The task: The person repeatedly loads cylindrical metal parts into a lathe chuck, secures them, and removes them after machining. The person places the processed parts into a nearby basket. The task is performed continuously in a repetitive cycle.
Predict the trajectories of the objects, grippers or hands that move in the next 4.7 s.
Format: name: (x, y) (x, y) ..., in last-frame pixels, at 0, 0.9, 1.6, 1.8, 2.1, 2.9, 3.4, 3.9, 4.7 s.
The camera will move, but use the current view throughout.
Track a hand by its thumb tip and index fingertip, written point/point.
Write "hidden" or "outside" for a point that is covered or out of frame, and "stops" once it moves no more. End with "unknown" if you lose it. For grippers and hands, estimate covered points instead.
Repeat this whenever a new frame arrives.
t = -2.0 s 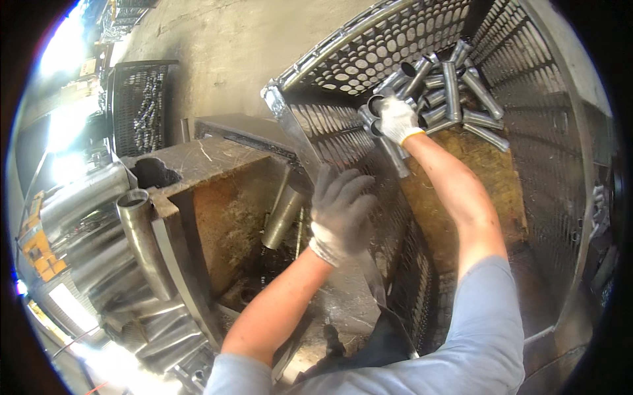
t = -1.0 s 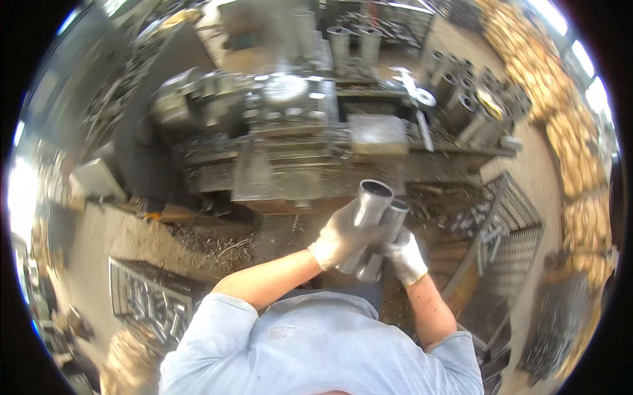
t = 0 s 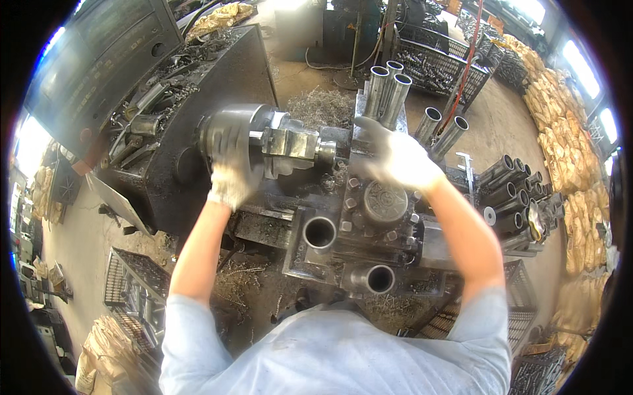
steel tube: (318, 238) (318, 238) (318, 238) (318, 238) (318, 238) (318, 238) (318, 238) (256, 272) (292, 171)
steel tube: (324, 151) (324, 151) (351, 143) (325, 150) (275, 276) (471, 245) (466, 235) (466, 235) hidden
half-round metal clamping sleeve: hidden hidden hidden (367, 159) (283, 285) (268, 271) (257, 275) (260, 275) (324, 184)
half-round metal clamping sleeve: hidden hidden hidden (380, 149) (298, 279) (302, 268) (302, 268) (302, 268) (327, 164)
left hand: (257, 164)/(247, 123) (257, 138)/(255, 102) (260, 132)/(255, 100) (274, 157)/(259, 119) (285, 264)/(298, 252) (254, 244)/(279, 253) (238, 249)/(265, 252) (259, 246)/(277, 254) (327, 214)/(333, 210)
right hand: (363, 169)/(364, 138) (349, 136)/(354, 120) (387, 151)/(388, 135) (365, 199)/(383, 166) (280, 286)/(288, 282) (455, 247)/(468, 234) (398, 290)/(416, 265) (279, 313)/(274, 300) (336, 208)/(326, 150)

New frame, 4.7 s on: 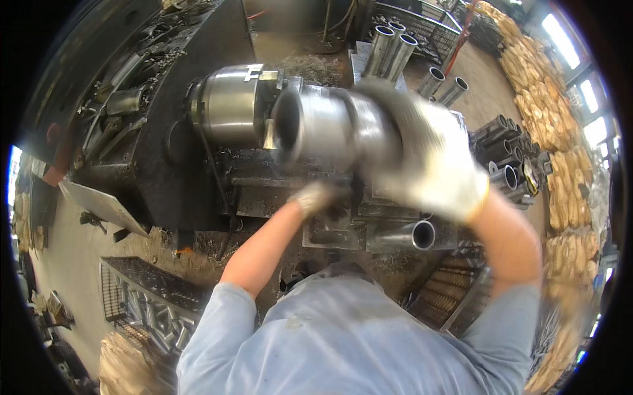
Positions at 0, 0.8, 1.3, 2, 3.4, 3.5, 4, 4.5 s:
steel tube: (334, 126) (343, 115) (333, 111) (333, 111) hidden hidden hidden hidden
steel tube: hidden hidden hidden (477, 169) outside outside outside outside
left hand: (336, 176)/(339, 172) (169, 262)/(181, 263) (132, 235)/(119, 232) (253, 277)/(248, 269) (381, 362)/(382, 358) (380, 364)/(382, 360) outside outside
right hand: (380, 165)/(370, 103) (362, 132)/(365, 120) (452, 140)/(450, 107) (485, 184)/(501, 167) outside outside outside outside

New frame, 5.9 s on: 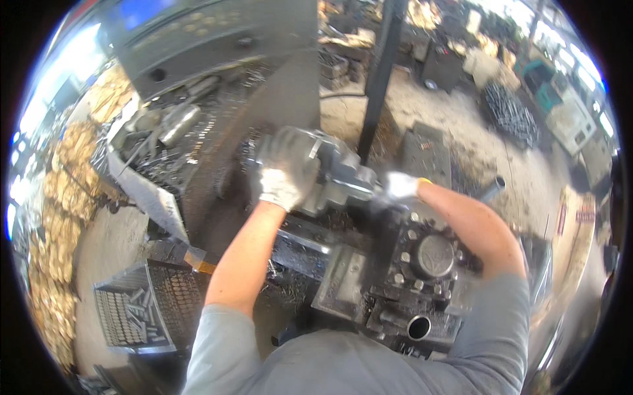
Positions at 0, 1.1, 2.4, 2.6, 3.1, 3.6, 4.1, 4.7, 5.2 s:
steel tube: (407, 324) (407, 324) (299, 278) (331, 275) (396, 174) (377, 187) stops
steel tube: (370, 188) (358, 325) hidden hidden hidden hidden hidden hidden hidden
half-round metal clamping sleeve: hidden (346, 270) (354, 271) (341, 263) (402, 171) hidden hidden hidden hidden
half-round metal clamping sleeve: hidden (317, 294) (295, 274) (324, 271) hidden hidden hidden hidden hidden
left hand: (310, 162)/(305, 137) (317, 281)/(323, 290) (304, 245)/(318, 248) (312, 241)/(341, 244) (360, 240)/(360, 229) (199, 274)/(215, 273) (196, 271)/(200, 269) (247, 77)/(238, 43) (276, 337)/(273, 334)
right hand: (381, 209)/(389, 201) (359, 356)/(370, 351) (345, 279)/(353, 277) (321, 277)/(336, 263) (421, 185)/(417, 161) (385, 207)/(394, 196) (396, 186)/(397, 160) (350, 319)/(350, 304) (322, 332)/(317, 321)

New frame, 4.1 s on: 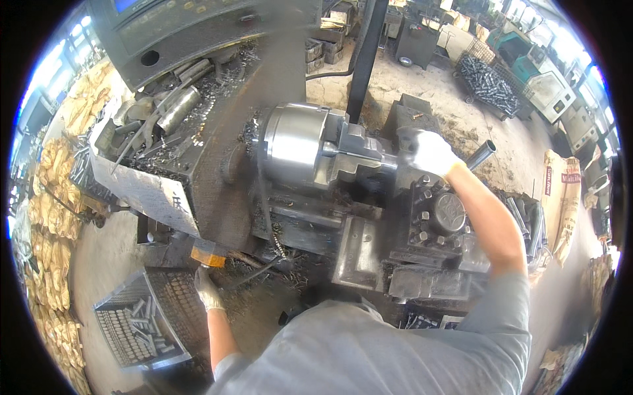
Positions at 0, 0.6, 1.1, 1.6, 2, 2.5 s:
left hand: (199, 267)/(203, 264) (253, 54)/(243, 19) (289, 326)/(285, 323) outside outside outside
right hand: (405, 161)/(403, 136) (372, 296)/(370, 281) (341, 314)/(334, 303) (246, 378)/(239, 372) outside unknown

